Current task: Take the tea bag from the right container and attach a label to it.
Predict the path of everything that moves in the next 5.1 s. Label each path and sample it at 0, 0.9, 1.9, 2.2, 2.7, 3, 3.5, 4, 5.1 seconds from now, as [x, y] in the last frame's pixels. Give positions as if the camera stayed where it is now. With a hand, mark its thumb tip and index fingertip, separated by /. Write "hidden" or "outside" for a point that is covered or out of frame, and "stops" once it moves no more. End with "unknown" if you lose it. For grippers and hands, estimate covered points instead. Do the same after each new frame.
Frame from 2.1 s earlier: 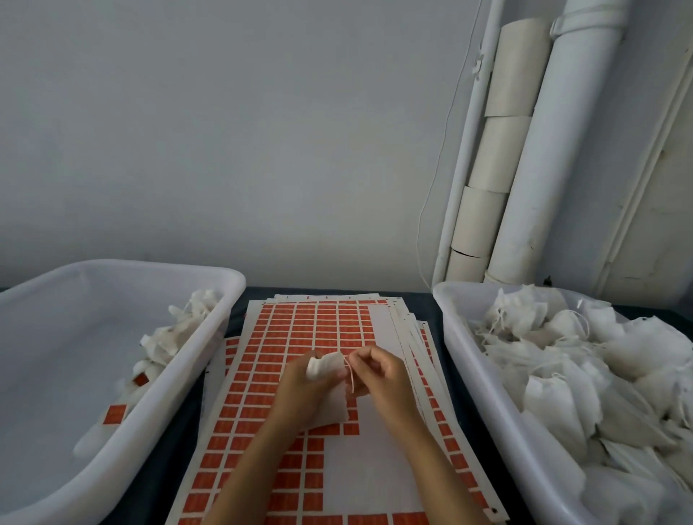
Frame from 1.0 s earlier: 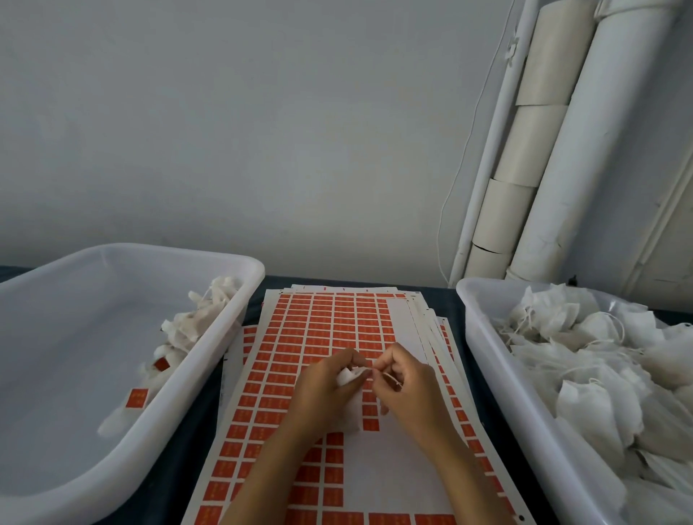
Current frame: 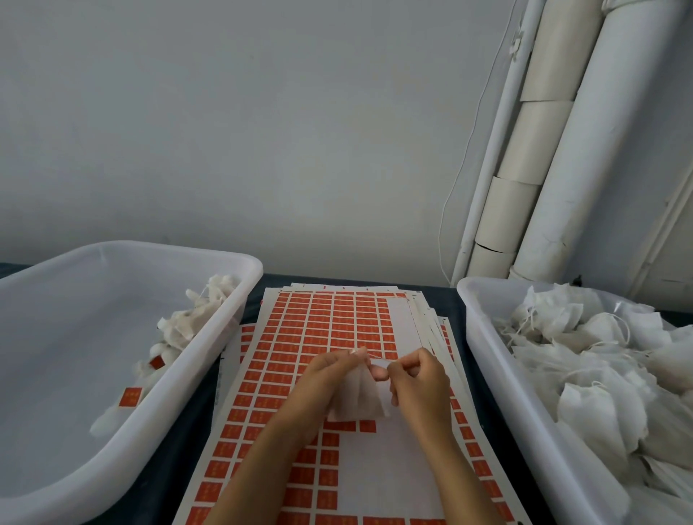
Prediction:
white tea bag with string: [358, 394] [356, 381] [356, 383] [357, 399] [374, 406] [374, 402] [371, 398] [361, 403] [362, 387]
left hand: [368, 346]/[381, 368] [362, 356]/[361, 350] [365, 366]/[353, 350] [368, 377]/[356, 351] [380, 377]/[370, 351] [378, 372]/[373, 354] [373, 375]/[369, 361] [357, 374]/[356, 360] [379, 397]/[369, 365]
right hand: [387, 359]/[394, 364] [361, 368]/[361, 353] [352, 380]/[356, 389] [355, 374]/[359, 382] [364, 367]/[370, 369] [366, 366]/[373, 373] [376, 356]/[367, 359] [360, 369]/[364, 362] [376, 364]/[376, 364]

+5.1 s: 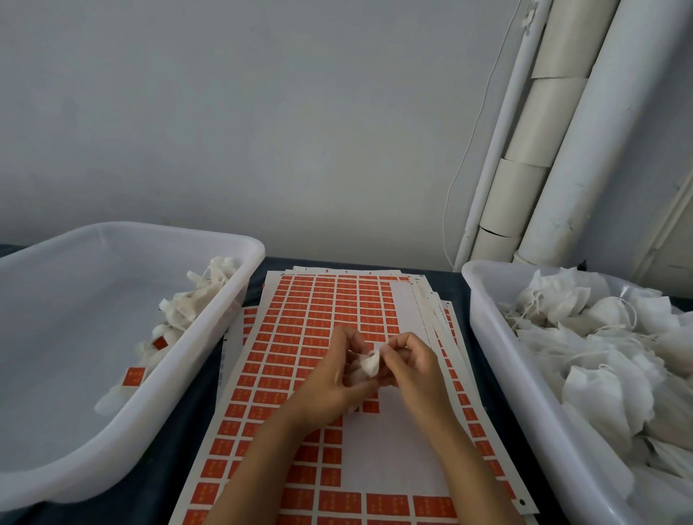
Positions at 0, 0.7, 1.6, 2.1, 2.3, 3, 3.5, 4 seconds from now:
white tea bag with string: [365, 368] [351, 359] [335, 367] stops
left hand: [382, 377]/[373, 347] [364, 343]/[362, 355] [349, 346]/[350, 360] stops
right hand: [379, 345]/[380, 345] [379, 351]/[387, 350] [375, 352]/[378, 345] [366, 414]/[356, 386] [375, 436]/[370, 407] [384, 447]/[374, 414] [367, 409]/[353, 383] [382, 442]/[369, 406]

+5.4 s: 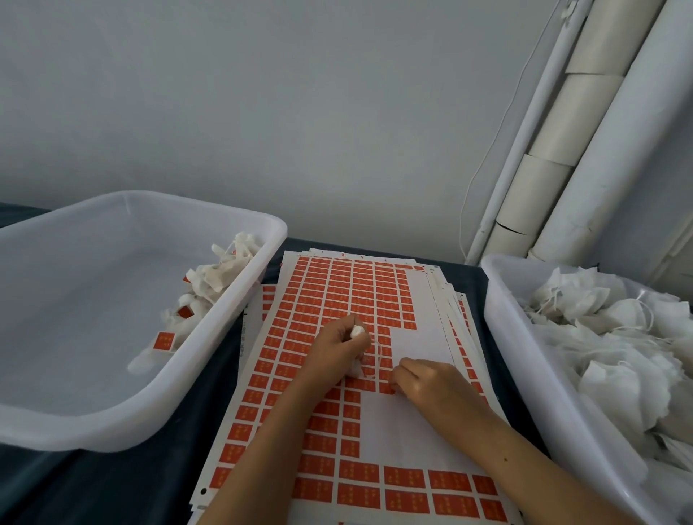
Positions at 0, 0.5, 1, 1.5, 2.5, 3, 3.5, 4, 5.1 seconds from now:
white tea bag with string: [356, 352] [356, 351] [356, 351] [351, 347] [355, 371] [365, 381] [369, 384] [379, 383] [385, 380]
red sticker label: [386, 388] [386, 388] [386, 388] [379, 352] [392, 323] [425, 303] [412, 303] [433, 285] [393, 327]
left hand: [368, 330]/[370, 341] [368, 329]/[370, 340] [367, 329]/[370, 340] [359, 322]/[365, 335] [379, 323]/[384, 342] [369, 326]/[392, 313] [381, 329]/[387, 311] [393, 335]/[397, 330] [394, 340]/[403, 300]
right hand: [398, 433]/[391, 395] [410, 439]/[388, 398] [389, 416]/[380, 384] [379, 348]/[380, 339] [402, 304]/[397, 306] [432, 303]/[429, 298] [376, 329]/[418, 303] [400, 313]/[440, 287] [400, 324]/[390, 331]

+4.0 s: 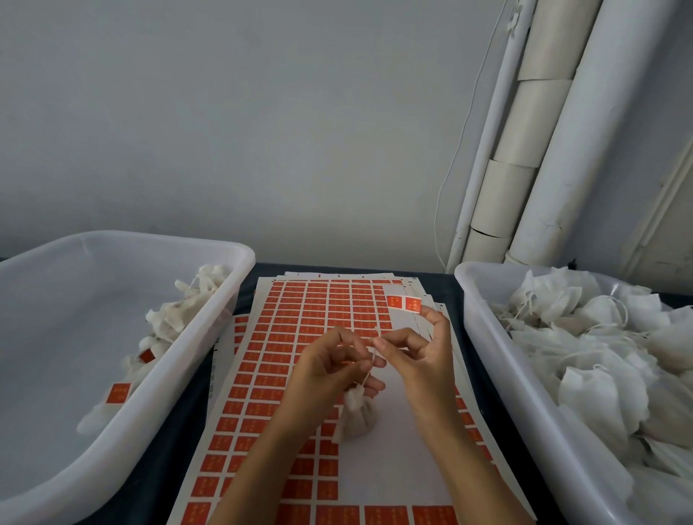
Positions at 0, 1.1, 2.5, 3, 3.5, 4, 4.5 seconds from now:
white tea bag with string: [355, 413] [361, 409] [364, 411] [362, 408] [361, 412] [364, 412] [371, 407]
red sticker label: [404, 303] [367, 351] [372, 352] [365, 352] [363, 346] [379, 355] [380, 358]
left hand: [366, 360]/[369, 355] [368, 365]/[373, 322] [376, 352]/[355, 309] [364, 350]/[369, 351] [373, 357]/[373, 359] [378, 371]/[356, 316] [351, 344]/[363, 335]
right hand: [372, 336]/[411, 304] [373, 347]/[364, 355] [371, 352]/[370, 351] [369, 351]/[368, 350] [367, 342]/[377, 324] [379, 346]/[385, 338] [385, 353]/[386, 350]

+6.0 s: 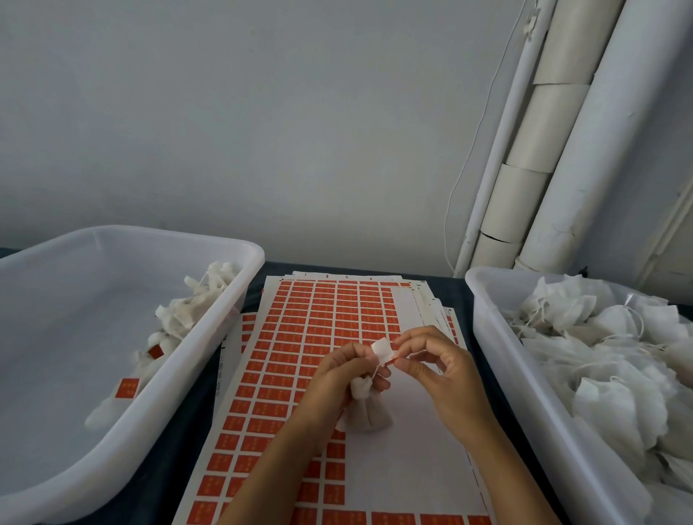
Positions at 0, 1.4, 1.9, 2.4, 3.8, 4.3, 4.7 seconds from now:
white tea bag with string: [367, 406] [369, 413] [371, 413] [372, 415] [360, 372] [241, 301] [144, 317]
red sticker label: [384, 351] [392, 361] [388, 363] [383, 371] [386, 364] [276, 282] [167, 298]
left hand: [376, 359]/[385, 365] [384, 369]/[391, 375] [380, 367]/[391, 375] [383, 370]/[394, 377] [369, 378]/[368, 378] [244, 285]/[235, 289] [125, 330]/[115, 330]
right hand: [391, 358]/[393, 356] [392, 351]/[394, 352] [387, 356]/[391, 358] [376, 361]/[384, 378] [364, 363]/[365, 345] [252, 301]/[260, 288] [177, 310]/[167, 309]

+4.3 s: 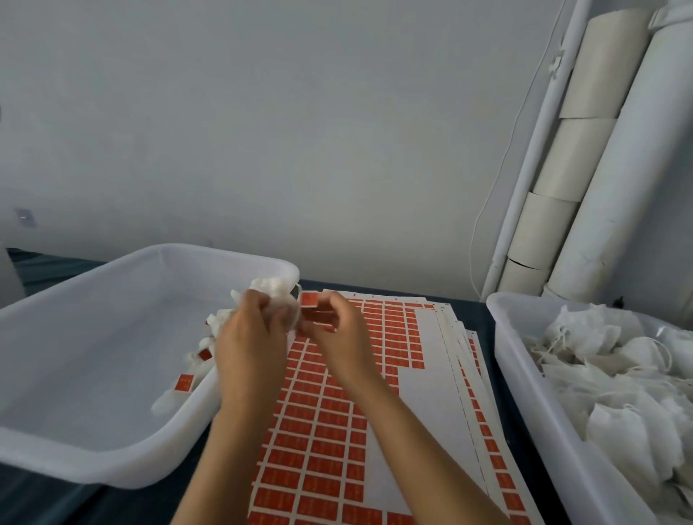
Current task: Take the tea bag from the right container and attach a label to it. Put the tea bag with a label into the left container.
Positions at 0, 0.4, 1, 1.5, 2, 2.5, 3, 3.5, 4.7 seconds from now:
white tea bag with string: [280, 314] [201, 323] [226, 330] [198, 362] stops
red sticker label: [310, 299] [220, 308] [217, 326] [215, 342] stops
white tea bag with string: [618, 442] [618, 442] [618, 442] [618, 442] [596, 416] [538, 348] [390, 387] [389, 388] [385, 412]
left hand: [284, 300]/[277, 303] [187, 333]/[179, 333] [215, 336]/[200, 334] [400, 306]/[397, 295] [610, 431]/[586, 376] [526, 306]/[523, 318] [387, 353]/[392, 362] [419, 375]/[406, 361] [413, 392]/[399, 413]
right hand: [290, 314]/[297, 303] [228, 319]/[221, 317] [242, 325]/[221, 324] [444, 285]/[423, 285] [573, 359]/[562, 361] [533, 301]/[525, 301] [406, 366]/[407, 365] [401, 368]/[399, 371] [432, 369]/[429, 380]

